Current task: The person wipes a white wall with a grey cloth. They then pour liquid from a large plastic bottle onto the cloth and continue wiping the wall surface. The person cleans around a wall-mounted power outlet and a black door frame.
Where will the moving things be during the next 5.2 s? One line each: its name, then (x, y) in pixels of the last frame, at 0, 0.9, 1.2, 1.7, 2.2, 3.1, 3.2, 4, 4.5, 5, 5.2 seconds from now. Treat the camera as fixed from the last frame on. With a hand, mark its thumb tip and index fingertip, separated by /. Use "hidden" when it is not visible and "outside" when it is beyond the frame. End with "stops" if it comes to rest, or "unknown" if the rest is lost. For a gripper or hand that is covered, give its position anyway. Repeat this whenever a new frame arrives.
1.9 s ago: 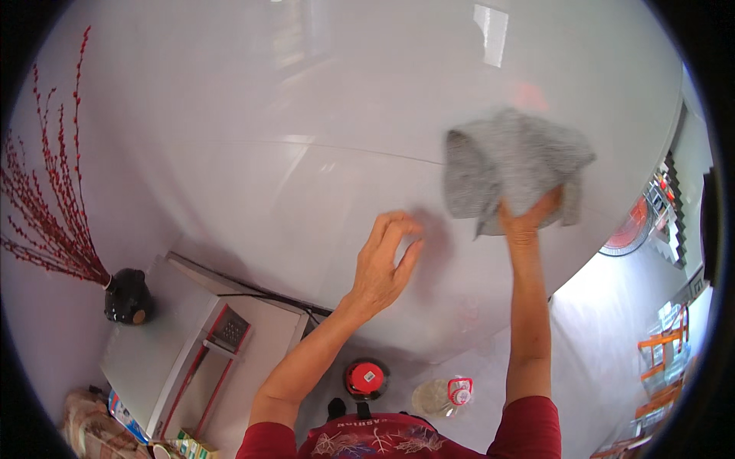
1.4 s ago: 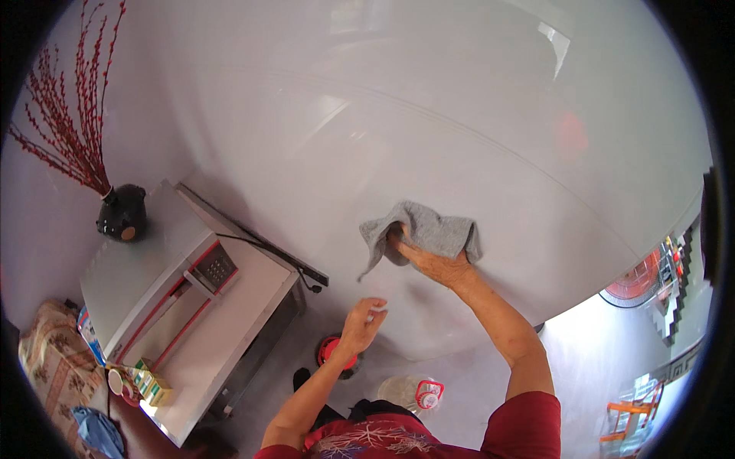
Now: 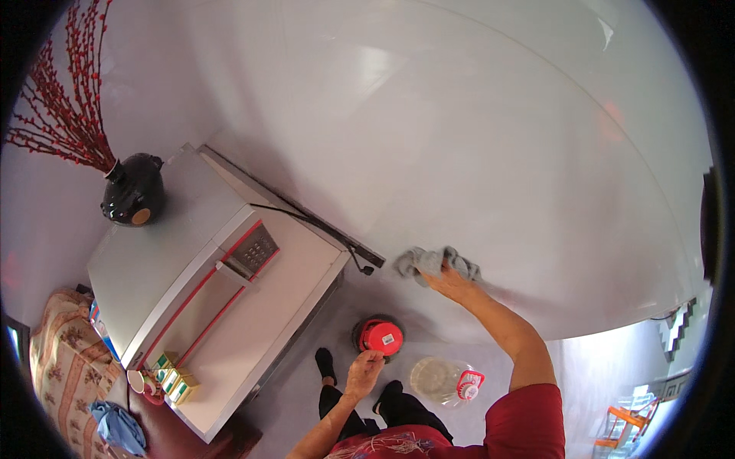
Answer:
grey cloth: (436, 264) (339, 214) (307, 179) (395, 242) (531, 294) (555, 318) (552, 316) (481, 267) (544, 302) (528, 323) (474, 312)
left hand: (382, 361)/(380, 355) (321, 347)/(320, 343) (304, 338)/(303, 334) (345, 362)/(344, 357) (401, 390)/(399, 385) (378, 401)/(376, 396) (375, 401)/(373, 396) (289, 322)/(287, 296) (280, 319)/(284, 293) (283, 314)/(288, 294) (278, 308)/(287, 290)
right hand: (433, 275)/(420, 260) (336, 223)/(325, 214) (309, 190)/(301, 182) (407, 256)/(404, 251) (534, 304)/(525, 296) (554, 309)/(567, 301) (551, 308)/(563, 300) (477, 273)/(478, 265) (537, 303)/(555, 304) (516, 307)/(531, 309) (472, 304)/(487, 306)

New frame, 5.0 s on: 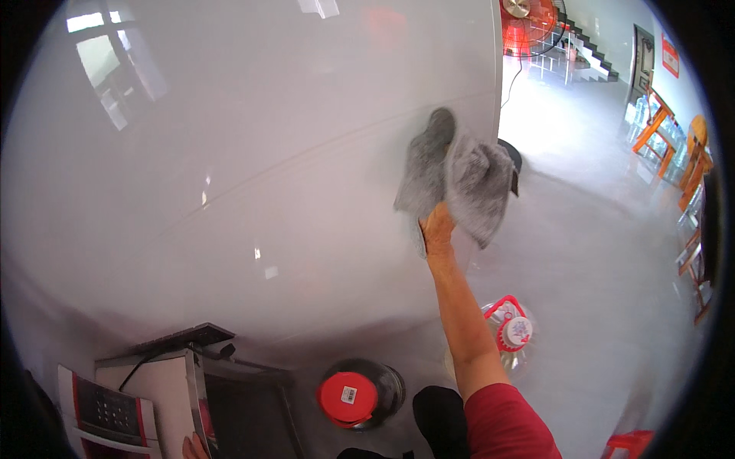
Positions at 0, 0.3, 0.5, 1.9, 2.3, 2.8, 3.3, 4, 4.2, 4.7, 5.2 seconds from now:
grey cloth: (457, 178) (392, 259) (387, 229) (196, 216) (256, 309) (286, 311) (301, 316) (257, 362) (307, 341) (359, 279) (459, 265)
right hand: (417, 185)/(435, 159) (378, 255)/(392, 233) (374, 235)/(384, 205) (207, 232)/(199, 224) (266, 321)/(251, 312) (293, 318)/(285, 316) (304, 320)/(290, 317) (271, 356)/(261, 355) (316, 347)/(303, 348) (380, 286)/(382, 285) (424, 264)/(433, 263)

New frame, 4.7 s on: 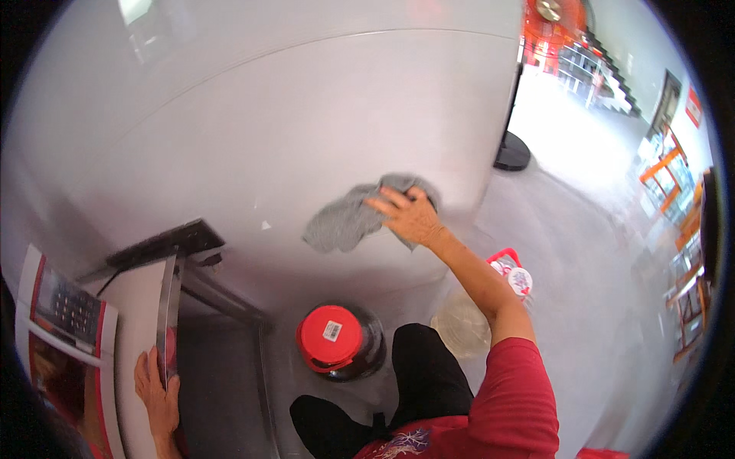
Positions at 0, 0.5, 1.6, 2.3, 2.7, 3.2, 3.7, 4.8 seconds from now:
grey cloth: (367, 211) (464, 226) (411, 231) (331, 295) (356, 300) (321, 327) (327, 324) (320, 332)
dark jar with red lid: (341, 341) (341, 341) (341, 341) (348, 342) (343, 339) (349, 327) (344, 341) (342, 344)
left hand: (174, 379)/(153, 352) (173, 375)/(151, 350) (195, 374)/(175, 341) (357, 330)/(327, 306) (352, 327)/(327, 308) (292, 324)/(294, 309) (333, 320)/(310, 296) (301, 312)/(300, 307)
right hand: (388, 222)/(390, 222) (431, 217)/(439, 220) (390, 235)/(394, 224) (336, 305)/(335, 301) (361, 322)/(361, 312) (334, 356)/(326, 342) (318, 326)/(312, 297) (329, 330)/(325, 305)

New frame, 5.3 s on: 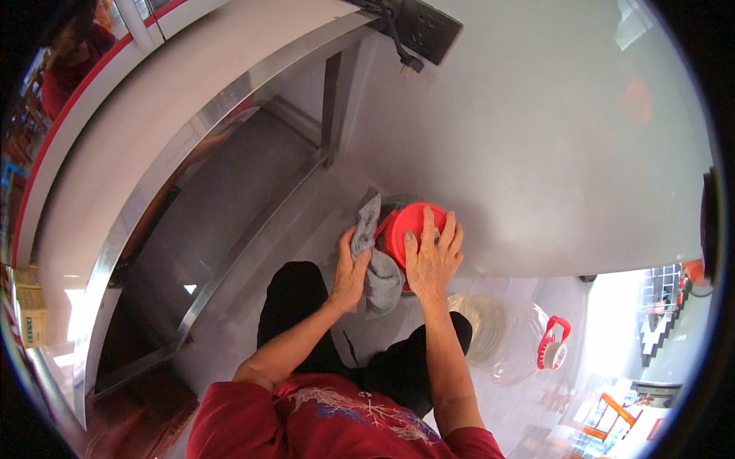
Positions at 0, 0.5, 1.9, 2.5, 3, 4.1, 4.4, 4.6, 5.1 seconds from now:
grey cloth: (374, 255) (379, 222) (463, 291) (421, 228) (420, 254) (420, 262) (424, 253) (404, 260) (411, 208)
dark jar with red lid: (408, 241) (401, 247) (429, 251) (414, 251) (417, 250) (414, 252) (412, 250) (404, 247) (395, 251)
left hand: (370, 248)/(361, 226) (389, 200)/(383, 184) (437, 265)/(437, 219) (421, 269)/(434, 213) (423, 266)/(436, 211) (410, 275)/(441, 213) (401, 270)/(441, 215) (382, 266)/(432, 220) (382, 268)/(420, 219)
right hand: (410, 237)/(430, 211) (409, 236)/(432, 212) (459, 285)/(475, 271) (427, 210)/(419, 207) (425, 255)/(422, 254) (424, 279)/(425, 272) (426, 267)/(427, 258) (401, 277)/(405, 274) (404, 206)/(408, 189)

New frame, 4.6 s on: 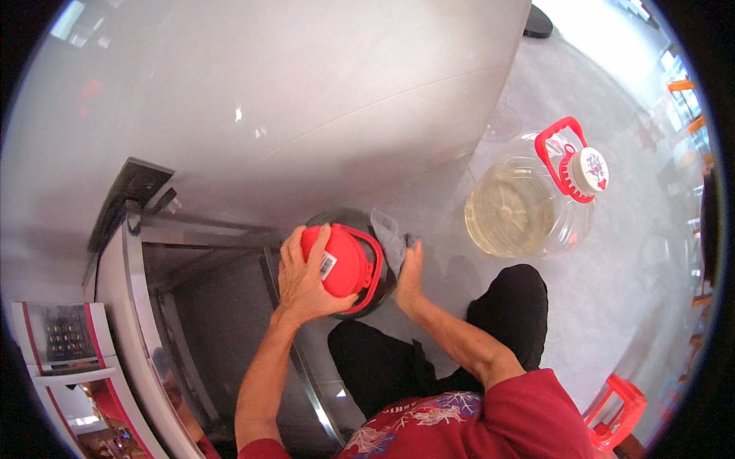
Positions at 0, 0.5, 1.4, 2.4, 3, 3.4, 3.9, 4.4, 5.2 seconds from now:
grey cloth: (390, 239) (325, 223) (394, 237) (350, 220) (409, 245) (394, 283) (488, 194) (487, 291) (608, 232)
left hand: (348, 295)/(325, 229) (349, 298)/(319, 240) (355, 293)/(324, 238) (357, 298)/(325, 241) (354, 289)/(321, 236) (355, 282)/(323, 234) (355, 283)/(320, 235) (344, 283)/(313, 237) (381, 274)/(360, 223)
right hand: (402, 254)/(407, 243) (317, 231)/(306, 216) (390, 227)/(382, 221) (343, 223)/(337, 226) (408, 245)/(407, 245) (406, 280)/(404, 267) (482, 212)/(473, 192) (478, 281)/(468, 274) (594, 240)/(618, 211)

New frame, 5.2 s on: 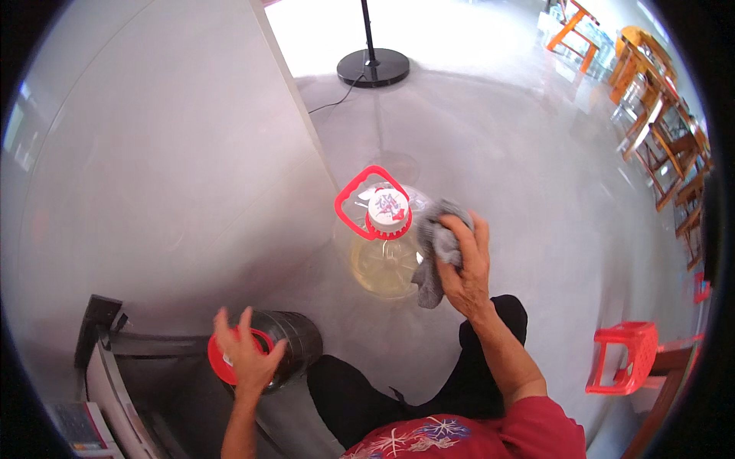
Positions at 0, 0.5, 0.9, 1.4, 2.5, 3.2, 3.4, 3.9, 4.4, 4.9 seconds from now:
grey cloth: (440, 247) (384, 207) (437, 214) (373, 197) (398, 230) (434, 238) (411, 209) (437, 260) (410, 209) (417, 259)
large clear plastic bottle with red handle: (387, 241) (388, 241) (388, 247) (384, 258) (382, 259) (377, 261) (376, 255) (380, 252) (374, 258) (373, 262)
left hand: (278, 344)/(246, 311) (413, 234)/(361, 205) (411, 245)/(362, 220) (405, 242)/(347, 234) (398, 252)/(348, 240) (392, 245)/(349, 236) (395, 243)/(351, 234) (392, 237)/(355, 229) (382, 247)/(347, 237) (376, 250)/(343, 242)
right hand: (431, 259)/(439, 225) (376, 202)/(371, 187) (436, 234)/(430, 208) (363, 200)/(352, 196) (390, 223)/(385, 225) (428, 236)/(428, 216) (408, 210)/(404, 198) (433, 246)/(427, 247) (405, 215)/(402, 195) (416, 243)/(407, 246)

